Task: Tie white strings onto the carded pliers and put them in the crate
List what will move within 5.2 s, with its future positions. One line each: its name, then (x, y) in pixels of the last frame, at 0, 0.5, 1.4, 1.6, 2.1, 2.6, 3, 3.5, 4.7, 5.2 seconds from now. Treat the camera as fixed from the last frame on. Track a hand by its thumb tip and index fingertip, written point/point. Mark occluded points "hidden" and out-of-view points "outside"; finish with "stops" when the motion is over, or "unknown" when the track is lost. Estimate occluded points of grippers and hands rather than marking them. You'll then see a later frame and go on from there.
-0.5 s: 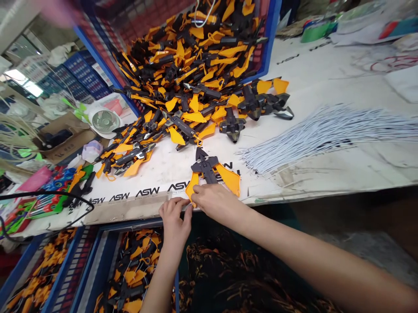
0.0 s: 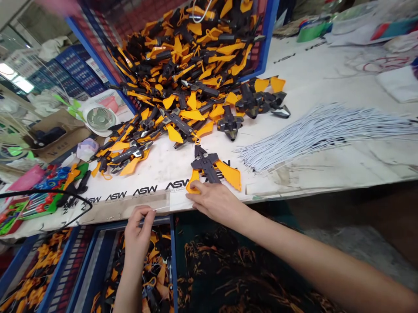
black and orange winged plastic tool: (210, 170) (212, 173) (212, 173) (212, 173) (212, 173) (212, 173) (212, 173) (212, 173) (210, 163) (211, 159)
white string: (168, 207) (181, 210) (191, 207) (254, 207) (253, 208) (256, 214) (188, 213) (192, 215) (233, 178) (223, 204)
left hand: (154, 210)/(155, 214) (176, 207)/(179, 210) (188, 205)/(189, 216) (190, 207)/(187, 212) (187, 208)/(191, 210) (185, 213)/(189, 212) (182, 213)/(185, 215) (187, 216)/(187, 221) (230, 185)/(232, 178) (230, 175)/(233, 179)
right hand: (195, 204)/(191, 198) (181, 212)/(182, 211) (194, 207)/(193, 214) (192, 209)/(194, 213) (194, 208)/(197, 211) (186, 210)/(192, 214) (188, 211)/(193, 216) (195, 209)/(198, 217) (225, 214)/(218, 216) (249, 217)/(237, 209)

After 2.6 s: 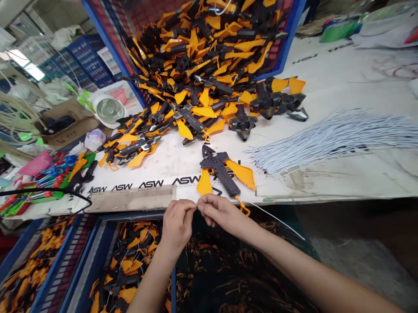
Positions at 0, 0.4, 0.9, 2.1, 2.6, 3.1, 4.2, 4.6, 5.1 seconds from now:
black and orange winged plastic tool: (221, 171) (221, 171) (221, 171) (220, 160) (221, 156) (217, 158) (222, 168) stops
white string: (268, 215) (195, 209) (199, 211) (245, 177) (232, 202) (229, 205) (240, 196) (237, 200) (234, 199)
left hand: (192, 208)/(197, 208) (189, 208)/(192, 210) (195, 212)/(194, 217) (241, 184)/(243, 177) (242, 174)/(243, 178) (248, 179)/(248, 180) (239, 192)/(236, 204) (238, 204)/(240, 202) (233, 207)/(239, 206)
right hand: (195, 205)/(199, 210) (196, 207)/(200, 212) (203, 206)/(206, 214) (236, 212)/(228, 213) (260, 217)/(247, 208) (262, 182)/(254, 181) (249, 196)/(243, 198) (243, 201)/(234, 202) (238, 204)/(232, 204)

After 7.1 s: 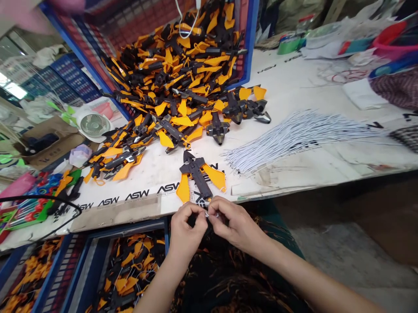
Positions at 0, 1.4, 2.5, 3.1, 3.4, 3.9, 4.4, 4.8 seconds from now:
black and orange winged plastic tool: (197, 176) (199, 178) (196, 177) (198, 173) (197, 172) (146, 227) hidden hidden
black and orange winged plastic tool: (172, 130) (172, 130) (172, 130) (172, 130) (172, 130) (172, 130) (172, 130) (164, 125)
white string: (205, 210) (211, 209) (206, 215) (203, 219) (251, 222) (195, 285) hidden hidden
left hand: (201, 212)/(205, 217) (206, 213)/(210, 211) (198, 216)/(204, 204) (191, 215)/(193, 219) (196, 184)/(194, 180) (147, 240)/(143, 228) unknown
right hand: (211, 216)/(213, 220) (212, 213)/(217, 218) (210, 215)/(215, 221) (216, 219)/(218, 222) (252, 183)/(243, 182) (262, 178)/(264, 181) (261, 180)/(267, 184) (276, 196)/(269, 192)

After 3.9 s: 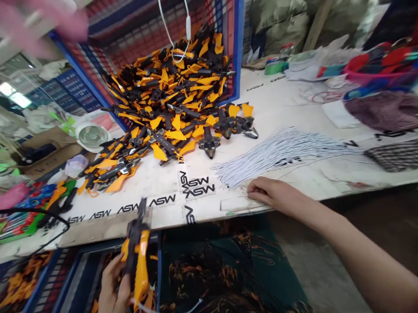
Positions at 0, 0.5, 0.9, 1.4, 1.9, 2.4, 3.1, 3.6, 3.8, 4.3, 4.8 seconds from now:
black and orange winged plastic tool: (165, 144) (165, 144) (159, 140) (169, 173) (183, 187) (185, 190) (186, 191) (186, 190) (185, 190) stops
white string: hidden hidden (261, 207) (317, 207) (230, 238) (198, 216) (193, 219) (192, 220) (192, 219) (193, 217) (173, 228)
right hand: (249, 194)/(252, 197) (250, 196)/(255, 200) (263, 213)/(257, 208) (244, 213)/(244, 216) (215, 217)/(214, 222) (205, 211)/(201, 213) (203, 216)/(200, 218) (200, 216)/(198, 218) (201, 216)/(198, 214) (197, 217)/(194, 215) (185, 224)/(178, 218)

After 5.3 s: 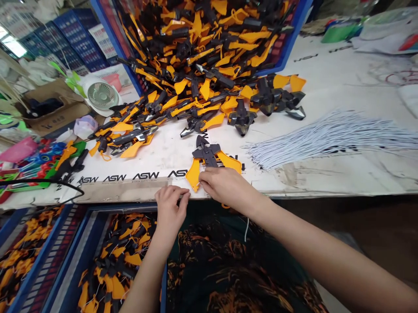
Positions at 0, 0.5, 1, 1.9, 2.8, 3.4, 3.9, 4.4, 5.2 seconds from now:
white string: (247, 229) (192, 190) (191, 188) (180, 198) (202, 179) (203, 175) (202, 187) (202, 190) (196, 189)
left hand: (187, 192)/(188, 192) (190, 191)/(191, 188) (191, 190)/(192, 188) (171, 187)/(175, 194) (200, 181)/(201, 181) (202, 178)/(197, 181) (202, 186)/(199, 190) (198, 188)/(201, 192) (192, 188)/(192, 192)
right hand: (204, 181)/(204, 185) (197, 184)/(198, 188) (197, 186)/(195, 185) (186, 193)/(182, 189) (202, 177)/(203, 184) (203, 177)/(202, 183) (202, 190)/(205, 193) (204, 192)/(206, 194) (198, 188)/(199, 194)

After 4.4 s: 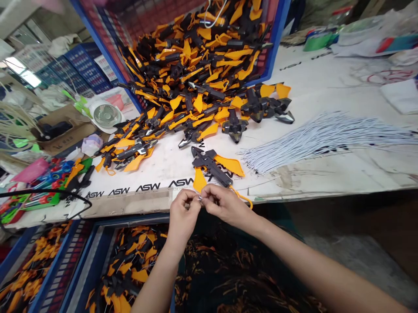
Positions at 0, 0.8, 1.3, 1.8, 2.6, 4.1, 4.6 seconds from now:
black and orange winged plastic tool: (212, 167) (212, 167) (212, 167) (213, 165) (205, 162) (203, 159) (201, 160)
white string: (200, 199) (194, 198) (198, 203) (239, 182) (227, 170) (240, 178) (266, 159)
left hand: (197, 197)/(199, 201) (190, 197)/(191, 201) (193, 201)/(196, 202) (199, 195)/(197, 179) (222, 177)/(224, 175) (232, 171)/(228, 177) (225, 173)/(222, 182)
right hand: (202, 201)/(204, 202) (196, 197)/(198, 202) (199, 200)/(201, 205) (250, 185)/(238, 180) (225, 197)/(218, 197) (246, 181)/(240, 177) (291, 147)/(289, 149)

